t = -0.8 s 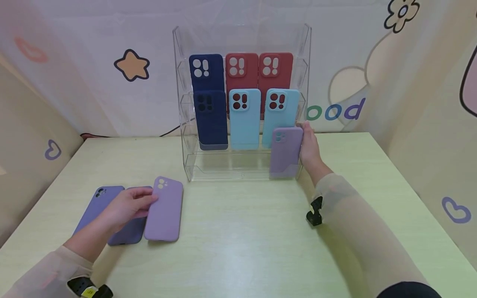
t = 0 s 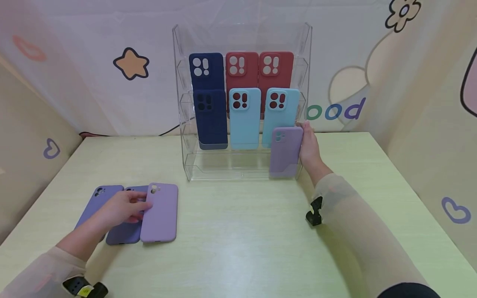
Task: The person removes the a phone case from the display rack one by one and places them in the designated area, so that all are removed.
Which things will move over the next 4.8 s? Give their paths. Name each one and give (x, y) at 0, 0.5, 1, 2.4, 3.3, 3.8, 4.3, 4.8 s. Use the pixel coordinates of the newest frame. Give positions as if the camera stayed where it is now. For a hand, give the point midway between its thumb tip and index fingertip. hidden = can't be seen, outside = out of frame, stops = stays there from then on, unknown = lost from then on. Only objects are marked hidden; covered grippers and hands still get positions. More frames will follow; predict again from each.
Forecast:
lilac phone case: (285, 151) (285, 151) (285, 151) (285, 151) (285, 151) (285, 151) (286, 152) (269, 153)
left hand: (159, 197) (158, 198) (158, 200) (222, 169) (264, 155) (274, 152) (276, 155) (260, 158)

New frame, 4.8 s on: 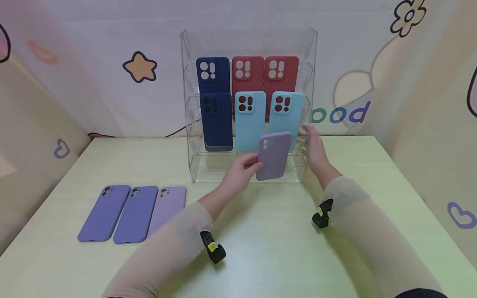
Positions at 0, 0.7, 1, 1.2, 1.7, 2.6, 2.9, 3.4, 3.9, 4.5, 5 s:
lilac phone case: (274, 156) (240, 194) (223, 196) (216, 196) (210, 198) (195, 205) (194, 207) (192, 211) (192, 213) (196, 214) (200, 215)
left hand: (264, 160) (234, 192) (219, 196) (213, 196) (207, 196) (192, 194) (191, 196) (189, 201) stops

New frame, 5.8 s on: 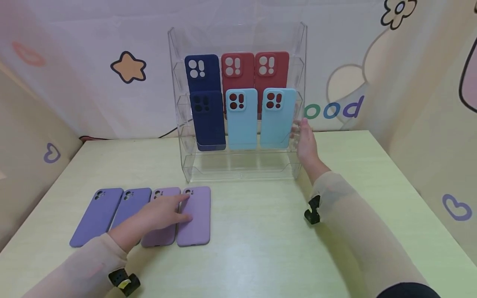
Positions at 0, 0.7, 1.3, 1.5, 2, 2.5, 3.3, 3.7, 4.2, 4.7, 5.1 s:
light blue phone case: (277, 118) (277, 118) (277, 118) (277, 118) (277, 118) (271, 118) (269, 119) (270, 118) (272, 112) (277, 106) (276, 124)
left hand: (197, 202) (188, 147) (189, 120) (190, 122) (190, 124) (190, 124) (192, 119) (192, 124) stops
right hand: (298, 121) (298, 121) (298, 122) (299, 122) (300, 113) (282, 115) (281, 120) (281, 120) (284, 113) (288, 109) (286, 125)

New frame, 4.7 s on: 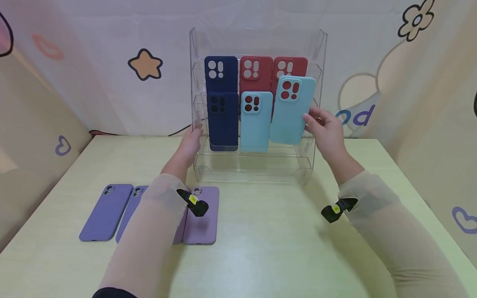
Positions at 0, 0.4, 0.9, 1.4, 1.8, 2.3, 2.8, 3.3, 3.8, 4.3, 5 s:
light blue phone case: (291, 110) (290, 128) (289, 140) (282, 158) (277, 167) (272, 176) (265, 189) (257, 200) (253, 205) (248, 209) (237, 212)
right hand: (302, 114) (300, 130) (299, 141) (292, 158) (289, 164) (284, 172) (278, 183) (270, 193) (266, 196) (260, 195) (255, 198)

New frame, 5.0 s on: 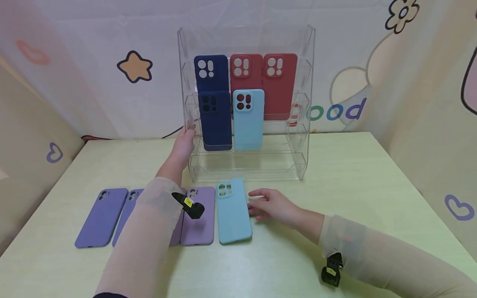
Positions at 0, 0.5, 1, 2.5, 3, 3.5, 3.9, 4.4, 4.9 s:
light blue phone case: (248, 119) (248, 119) (248, 119) (248, 119) (247, 120) (246, 122) (255, 111) (262, 119) (267, 149)
right hand: (251, 196) (250, 197) (251, 189) (270, 113) (264, 119) (262, 123) (269, 116) (275, 123) (280, 150)

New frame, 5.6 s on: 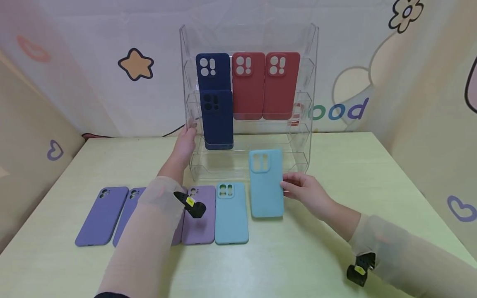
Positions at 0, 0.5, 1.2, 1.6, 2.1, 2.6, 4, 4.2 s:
light blue phone case: (266, 183) (265, 195) (264, 207) (263, 210) stops
right hand: (280, 179) (279, 190) (275, 198) (275, 199) (271, 191) (249, 143) (234, 122) (234, 122)

